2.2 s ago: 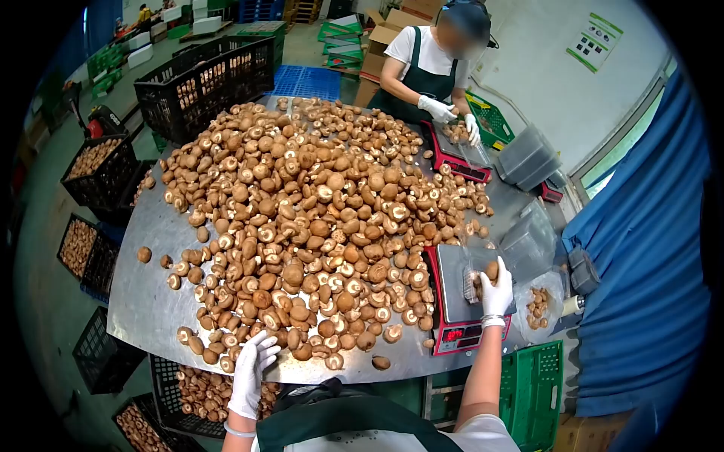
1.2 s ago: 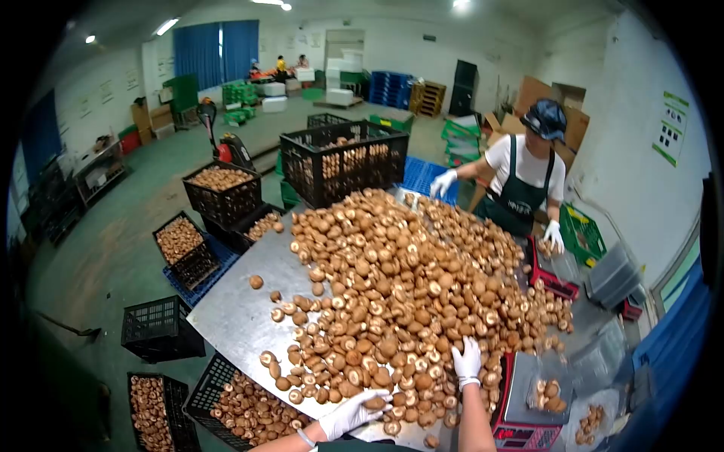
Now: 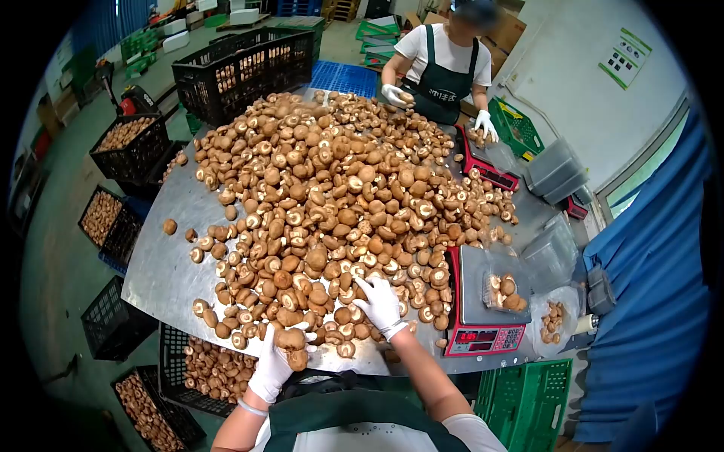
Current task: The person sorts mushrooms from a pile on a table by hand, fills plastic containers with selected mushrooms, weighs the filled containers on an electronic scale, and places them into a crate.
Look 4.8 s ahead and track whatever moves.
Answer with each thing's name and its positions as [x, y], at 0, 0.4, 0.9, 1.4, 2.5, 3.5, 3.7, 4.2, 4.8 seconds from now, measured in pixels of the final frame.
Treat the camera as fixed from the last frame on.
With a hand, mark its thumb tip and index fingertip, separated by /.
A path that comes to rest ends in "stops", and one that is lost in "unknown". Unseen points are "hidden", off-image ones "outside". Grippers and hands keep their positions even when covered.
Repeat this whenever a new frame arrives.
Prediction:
handful of brown mushrooms: [292, 346] [291, 355] [239, 372] hidden hidden hidden hidden hidden hidden
brown mushroom: hidden hidden hidden hidden hidden [294, 331] [283, 335] [296, 346] hidden
left hand: [266, 325]/[301, 330] [268, 329]/[303, 334] [209, 355]/[242, 350] [182, 372]/[185, 366] [310, 334]/[300, 313] [288, 319]/[300, 309] [280, 325]/[292, 314] [295, 336]/[296, 319] [289, 315]/[278, 295]
right hand: [356, 302]/[361, 279] [355, 282]/[355, 258] [363, 272]/[369, 256] [266, 330]/[256, 297] [366, 295]/[374, 274] [357, 283]/[366, 253] [416, 266]/[429, 244] [413, 255]/[419, 242] [323, 277]/[332, 253]

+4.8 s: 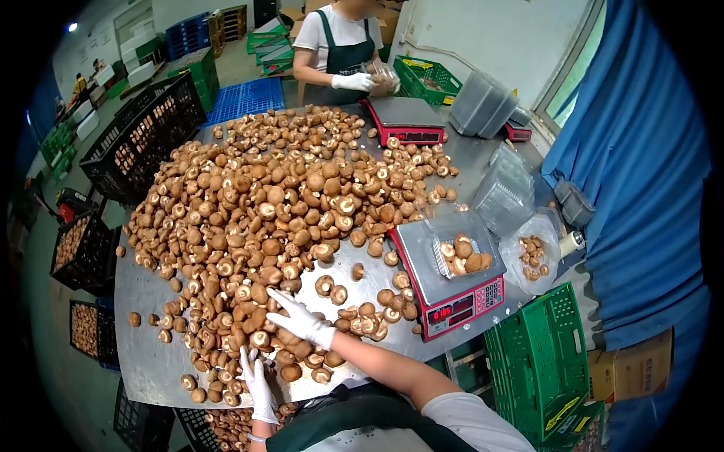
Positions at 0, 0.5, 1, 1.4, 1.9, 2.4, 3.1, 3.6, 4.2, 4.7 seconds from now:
handful of brown mushrooms: hidden hidden [248, 378] [243, 395] [227, 397] [223, 399] hidden hidden hidden hidden
handful of brown mushrooms: hidden hidden hidden hidden hidden hidden hidden [208, 367] [209, 398] [214, 388]
brown mushroom: hidden hidden hidden hidden hidden hidden hidden hidden [251, 352] [254, 370]
left hand: [257, 362]/[242, 346] [259, 372]/[244, 355] [254, 380]/[248, 364] [226, 386]/[236, 383] [215, 390]/[217, 380] [210, 393]/[212, 384] [232, 354]/[222, 341] [218, 370]/[201, 360] [213, 401]/[191, 389] [226, 399]/[200, 379]
right hand: [267, 317]/[268, 290] [353, 367]/[364, 327] [317, 319]/[321, 281] [287, 368]/[278, 347] [254, 348]/[244, 328] [267, 304]/[264, 303] [255, 354]/[255, 346] [258, 351]/[249, 337] [235, 338]/[227, 345] [234, 368]/[228, 372]

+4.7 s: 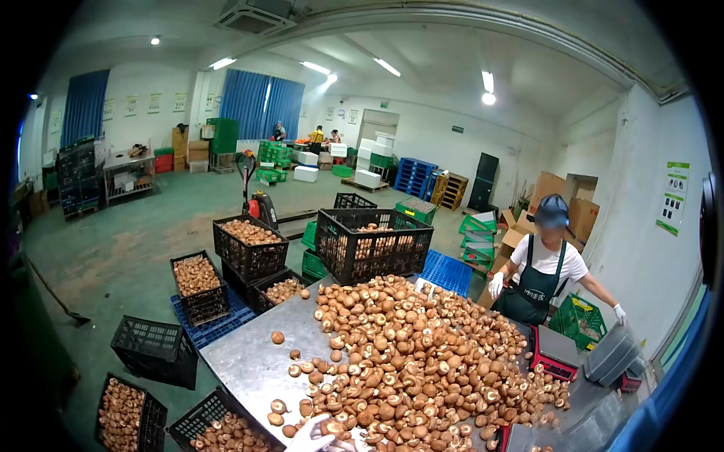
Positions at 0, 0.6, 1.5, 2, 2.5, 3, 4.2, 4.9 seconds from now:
handful of brown mushrooms: [331, 428] [294, 388] hidden hidden hidden hidden hidden hidden
brown mushroom: [360, 443] outside [337, 450] outside outside hidden hidden hidden
left hand: [333, 441]/[326, 416] [303, 403]/[287, 375] [263, 429]/[260, 413] outside/[369, 445] outside outside [277, 442]/[272, 431] [316, 437]/[303, 420]
right hand: [347, 432]/[333, 430] [354, 444]/[338, 441] [346, 445]/[333, 436] [362, 449]/[351, 440] outside/[456, 447] [563, 451]/[567, 447] outside/[381, 451] outside/[340, 434]

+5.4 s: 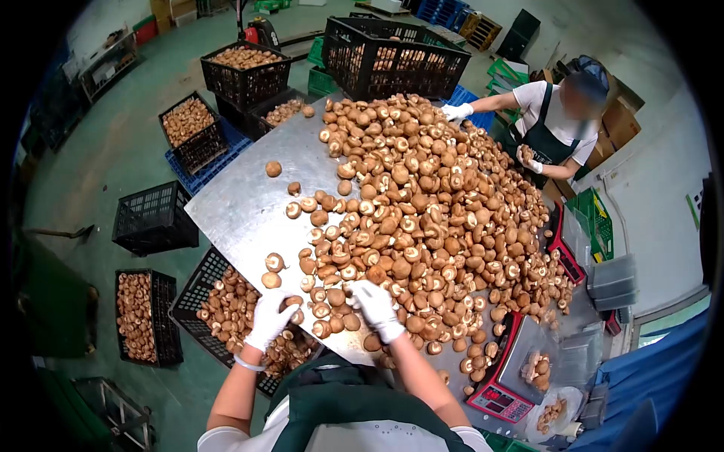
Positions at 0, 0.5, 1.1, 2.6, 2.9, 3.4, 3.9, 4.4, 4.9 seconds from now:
brown mushroom: hidden [335, 324] [302, 334] hidden hidden hidden hidden hidden hidden
left hand: [297, 308]/[293, 299] [329, 331]/[329, 311] [298, 333]/[307, 321] [267, 298]/[265, 290] [324, 324]/[323, 297] [333, 322]/[331, 299] [323, 321]/[323, 304] [324, 320]/[323, 307] [321, 321]/[318, 307]
right hand: [353, 290]/[349, 288] [334, 295]/[335, 280] [340, 327]/[346, 320] [322, 315]/[327, 285] [322, 314]/[329, 286] [371, 265]/[373, 226] [355, 291]/[351, 256] [324, 316]/[320, 288] [388, 304]/[390, 297]

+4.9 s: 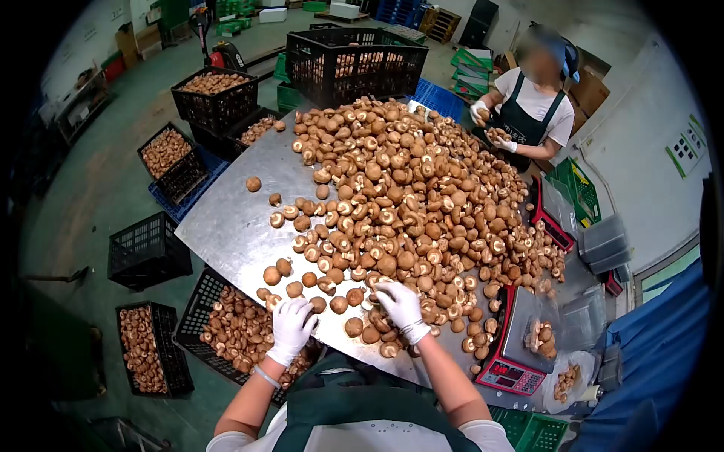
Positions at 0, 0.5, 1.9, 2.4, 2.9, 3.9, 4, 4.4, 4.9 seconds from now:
brown mushroom: hidden hidden hidden hidden hidden [339, 292] [355, 303] [309, 319] [302, 342]
left hand: [316, 320]/[312, 306] [322, 315]/[319, 299] [250, 299]/[265, 298] unknown
right hand: [377, 293]/[378, 286] [334, 286]/[340, 271] [354, 327]/[350, 315] unknown

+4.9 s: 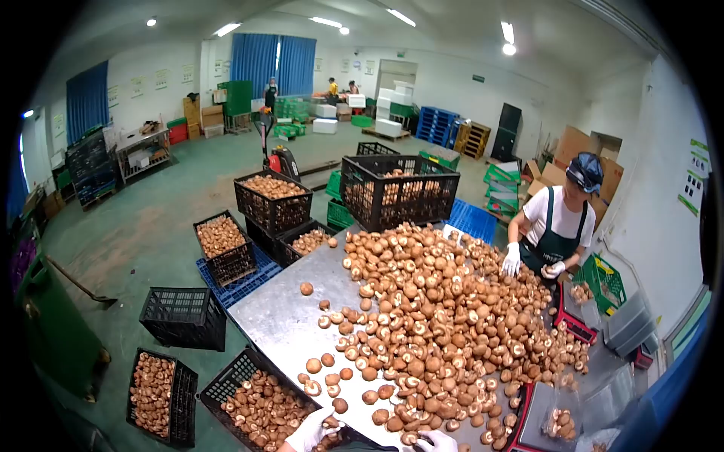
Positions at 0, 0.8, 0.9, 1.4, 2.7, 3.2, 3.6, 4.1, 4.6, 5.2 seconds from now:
handful of brown mushrooms: hidden hidden hidden hidden [349, 409] [366, 405] [354, 403] [314, 393] [306, 396] [323, 399]
left hand: [327, 411]/[335, 418] [381, 443]/[380, 439] [383, 434]/[380, 429] [364, 422]/[361, 417] [346, 392]/[356, 395] [366, 395]/[372, 388] [353, 393]/[360, 391] [301, 381]/[313, 383] [298, 381]/[308, 381] [316, 384]/[324, 384]
right hand: [422, 441]/[422, 436] [401, 440]/[411, 413] [393, 430]/[401, 402] [395, 426]/[397, 408] [404, 375]/[408, 361] [386, 391]/[379, 383] [397, 368]/[396, 360] [398, 361]/[392, 359] [431, 382]/[448, 363] [423, 386]/[441, 365]

